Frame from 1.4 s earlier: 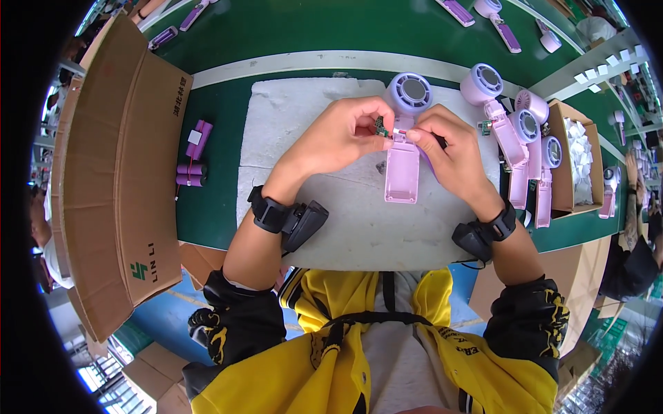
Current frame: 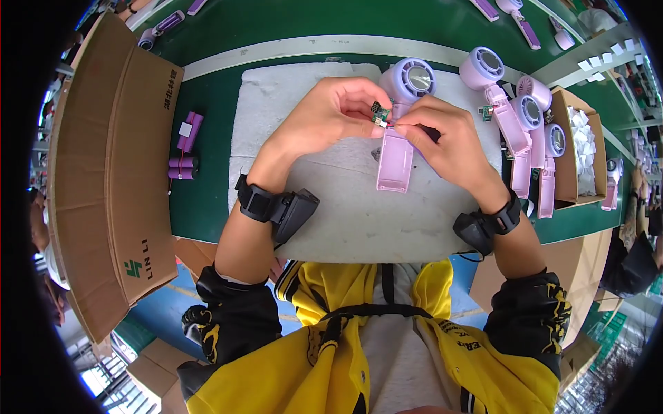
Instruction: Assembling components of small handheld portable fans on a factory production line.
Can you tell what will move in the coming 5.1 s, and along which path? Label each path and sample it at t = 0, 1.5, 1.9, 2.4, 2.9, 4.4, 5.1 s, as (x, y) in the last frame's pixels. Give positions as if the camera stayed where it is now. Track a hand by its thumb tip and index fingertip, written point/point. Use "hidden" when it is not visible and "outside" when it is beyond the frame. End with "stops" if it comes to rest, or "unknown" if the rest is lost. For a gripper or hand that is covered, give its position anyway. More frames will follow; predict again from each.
small green circuit board: (380, 113) (392, 112) (399, 110) (404, 114) (402, 116) stops
purple battery pack with wires: (425, 143) (425, 157) stops
left hand: (380, 134)/(389, 110) (379, 127)/(397, 104) (383, 124)/(394, 103) (385, 125)/(394, 107) (388, 133)/(400, 105) (391, 135)/(415, 103) (396, 136)/(416, 106)
right hand: (404, 131)/(402, 124) (401, 123)/(403, 103) (400, 125)/(405, 97) (402, 126)/(404, 101) (401, 128)/(405, 108) (417, 127)/(414, 108) (415, 127)/(415, 113)

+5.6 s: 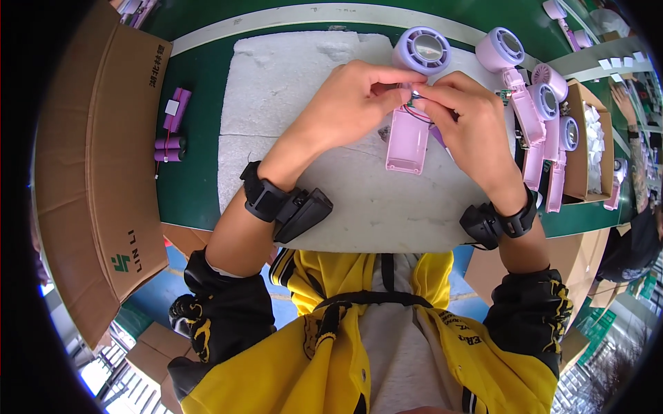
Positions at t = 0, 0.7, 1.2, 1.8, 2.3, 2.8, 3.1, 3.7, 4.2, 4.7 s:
lilac handheld fan with open pink handle: (412, 110) (409, 109) (401, 94) (404, 97) (403, 95) (403, 95) (409, 96) (402, 94) stops
small green circuit board: (412, 98) (413, 103) (400, 92) (404, 94) (401, 93) (403, 91) (410, 94) (402, 92) (396, 91) (396, 93)
purple battery pack with wires: (437, 135) (451, 136) (440, 114) (435, 116) (434, 113) (435, 112) (448, 118) (444, 120) (444, 144) (443, 137)
small white adhesive backing paper: hidden (462, 135) (450, 113) hidden hidden hidden hidden hidden hidden hidden
left hand: (405, 98)/(421, 80) (392, 98)/(414, 89) (388, 109)/(412, 90) (394, 109)/(415, 91) (391, 104)/(412, 87) (391, 102)/(414, 84) (397, 106)/(418, 87) (394, 106)/(413, 83) (390, 108)/(407, 85) (385, 104)/(405, 82)
right hand: (423, 103)/(422, 88) (435, 147)/(433, 112) (455, 129)/(456, 119) (452, 126)/(455, 125) (449, 122)/(455, 119) (458, 120)/(458, 113) (561, 122)/(562, 110) (437, 132)/(433, 108) (450, 145)/(415, 97) (454, 184)/(420, 98)

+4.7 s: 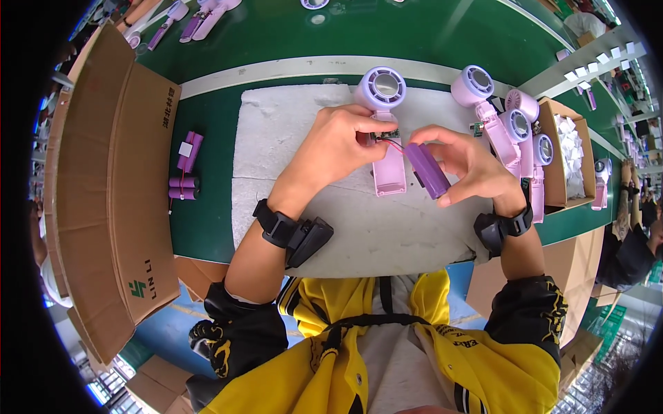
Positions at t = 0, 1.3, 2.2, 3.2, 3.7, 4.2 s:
lilac handheld fan with open pink handle: (385, 135) (382, 127) (376, 131) (377, 134) (440, 23) (440, 23)
small green circuit board: (384, 135) (394, 135) (385, 133) (393, 127) (362, 6) (362, 6)
purple battery pack with wires: (427, 170) (389, 170) (384, 163) (386, 176) (448, 35) (448, 35)
left hand: (375, 145)/(392, 124) (378, 140)/(398, 123) (387, 153)/(397, 124) (390, 145)/(396, 113) (268, 98)/(254, 76) (205, 133)/(208, 103)
right hand: (439, 210)/(405, 137) (397, 203)/(391, 147) (396, 192)/(402, 159) (398, 176)/(393, 132) (386, 132)/(386, 121) (358, 122)/(358, 119)

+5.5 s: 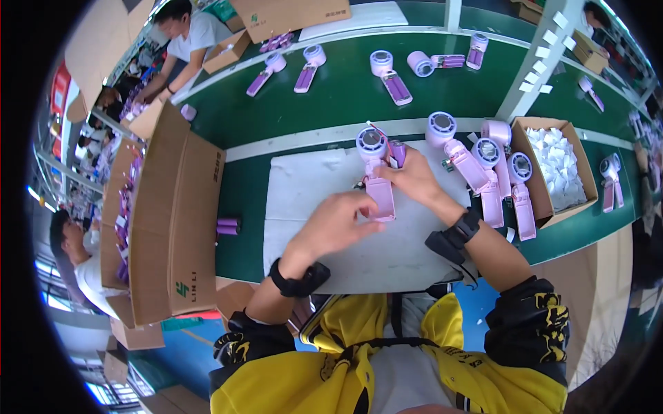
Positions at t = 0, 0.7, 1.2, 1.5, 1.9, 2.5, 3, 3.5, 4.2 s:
lilac handheld fan with open pink handle: (376, 174) (392, 186) (388, 185) (386, 185) (384, 183) (380, 188) stops
small green circuit board: (359, 184) (374, 196) (378, 193) (379, 195) (374, 200) (374, 191) (372, 188) (371, 190) (369, 194)
purple battery pack with wires: (397, 154) (417, 196) (405, 197) (403, 202) (404, 207) (419, 174) (422, 186) (419, 198) (419, 200)
left hand: (370, 209)/(359, 202) (383, 209)/(379, 196) (384, 205)/(385, 191) (385, 208)/(385, 194) (376, 209)/(386, 196) (373, 205)/(386, 192) (373, 203)/(381, 191) (379, 199)/(384, 193) (373, 206)/(383, 192)
right hand: (376, 167)/(384, 158) (400, 200)/(408, 185) (401, 199)/(396, 186) (398, 204)/(392, 189) (404, 206)/(394, 194) (404, 173)/(407, 168) (398, 183)/(402, 183) (393, 197)/(400, 195) (392, 197)/(391, 192)

